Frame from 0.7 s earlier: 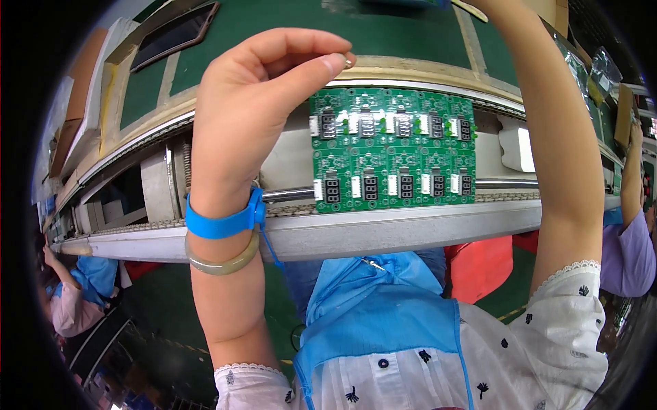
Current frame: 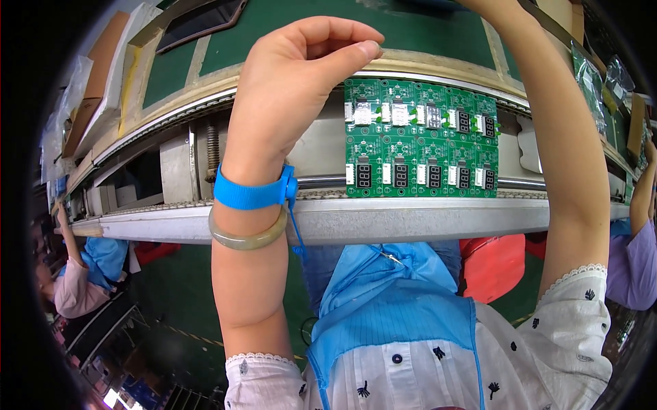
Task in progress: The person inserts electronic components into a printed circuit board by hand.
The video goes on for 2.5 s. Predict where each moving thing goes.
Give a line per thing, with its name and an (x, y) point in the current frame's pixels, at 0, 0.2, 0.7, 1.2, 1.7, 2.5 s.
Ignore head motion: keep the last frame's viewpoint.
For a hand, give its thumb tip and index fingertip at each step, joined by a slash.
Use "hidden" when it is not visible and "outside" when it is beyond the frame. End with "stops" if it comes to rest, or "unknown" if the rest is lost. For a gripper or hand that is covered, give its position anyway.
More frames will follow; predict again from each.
small LED component: (381, 52) (382, 55) (381, 53) (379, 51) (385, 54) (359, 105)
small green LED component: hidden hidden hidden hidden (442, 64) (392, 125)
left hand: (372, 50)/(374, 40) (376, 52)/(376, 41) (375, 49)/(378, 39) (372, 51)/(376, 37) (375, 55)/(378, 46) (345, 111)/(350, 95)
right hand: outside outside outside outside (457, 69)/(445, 51) (406, 129)/(395, 111)

